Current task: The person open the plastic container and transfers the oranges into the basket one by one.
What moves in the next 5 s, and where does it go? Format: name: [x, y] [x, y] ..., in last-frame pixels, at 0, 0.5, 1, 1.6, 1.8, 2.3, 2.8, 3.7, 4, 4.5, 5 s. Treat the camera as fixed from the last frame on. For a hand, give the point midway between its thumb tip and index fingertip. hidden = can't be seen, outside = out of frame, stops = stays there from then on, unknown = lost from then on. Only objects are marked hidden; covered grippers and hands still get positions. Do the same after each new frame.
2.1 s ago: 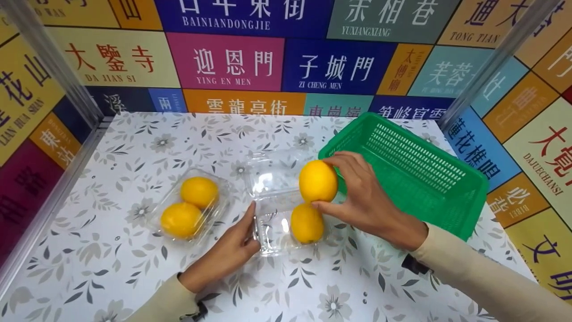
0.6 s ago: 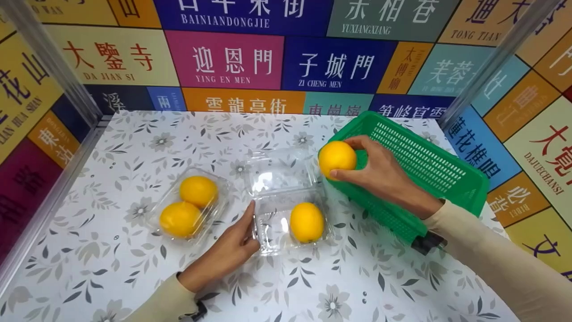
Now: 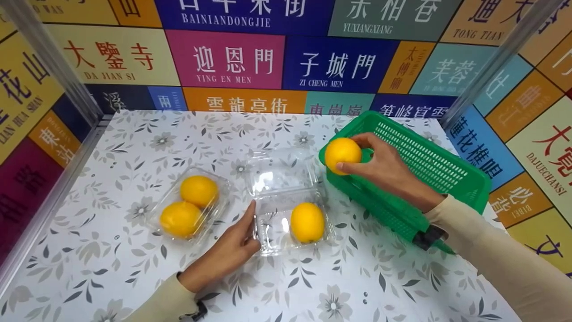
orange: [343, 156] [352, 153] [355, 151] [353, 153] [353, 153] [355, 154] [354, 155] [353, 162] [351, 164] stops
right hand: [349, 148] [357, 146] [362, 143] [361, 146] [360, 146] [363, 146] [361, 149] [358, 156] [356, 158] stops

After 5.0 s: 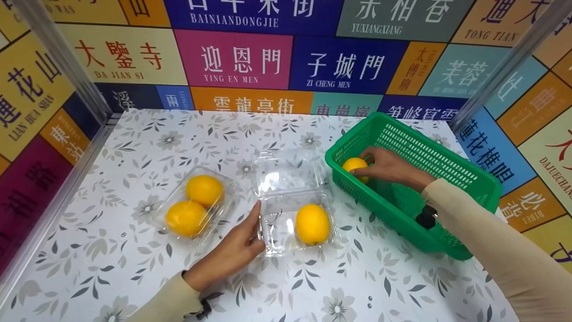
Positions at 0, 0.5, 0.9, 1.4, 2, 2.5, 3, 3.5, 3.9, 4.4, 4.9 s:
right hand: [360, 162] [360, 161] [361, 161] [361, 151] [355, 150] [347, 154] [340, 162] [336, 167] [331, 170] [320, 183] [318, 190]

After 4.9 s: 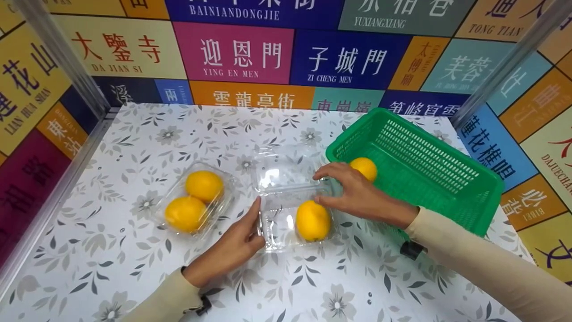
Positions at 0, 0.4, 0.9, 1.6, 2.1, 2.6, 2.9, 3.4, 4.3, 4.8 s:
orange: [313, 220] [313, 220] [313, 220] [313, 220] [313, 220] [311, 219] [311, 218] [311, 210] [320, 197] [328, 187]
right hand: [319, 186] [319, 193] [320, 204] [319, 209] [317, 214] [313, 214] [313, 214] [314, 206] [322, 192] [331, 182]

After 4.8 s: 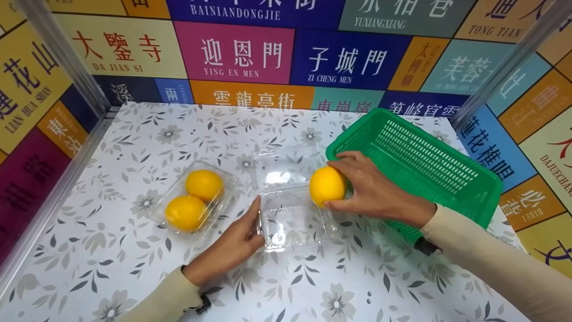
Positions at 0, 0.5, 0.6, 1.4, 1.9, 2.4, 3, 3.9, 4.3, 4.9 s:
orange: [328, 187] [334, 180] [336, 178] [347, 164] [354, 157] [363, 153] [371, 151] [379, 147] [382, 146] [385, 147]
right hand: [331, 181] [337, 173] [337, 172] [350, 158] [357, 149] [366, 145] [373, 145] [380, 140] [383, 141] [387, 141]

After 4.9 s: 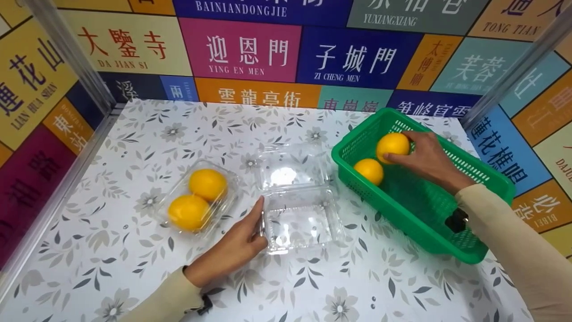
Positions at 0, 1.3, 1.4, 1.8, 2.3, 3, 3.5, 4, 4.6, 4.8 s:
orange: [393, 148] [392, 156] [391, 157] [402, 165] stops
right hand: [394, 142] [391, 154] [391, 154] [398, 138] [392, 132] [389, 132] [389, 132] [378, 142] [366, 159] [361, 165]

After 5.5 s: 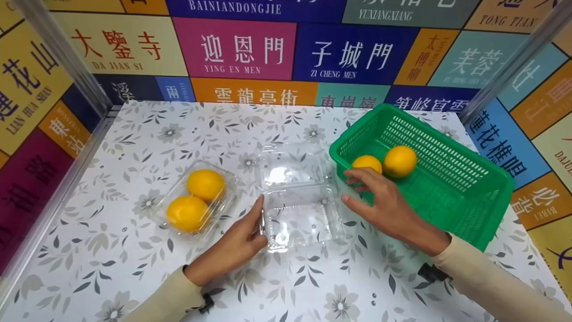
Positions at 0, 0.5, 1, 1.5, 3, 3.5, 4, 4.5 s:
clear plastic clamshell container: [298, 196] [298, 196] [297, 196] [297, 192] [288, 166] [281, 151] [275, 144] [278, 142]
left hand: [270, 210] [270, 210] [270, 209] [270, 206] [264, 187] [266, 175] [258, 167] [260, 170]
right hand: [348, 182] [343, 201] [342, 208] [341, 204] [327, 185] [321, 170] [312, 164] [317, 163]

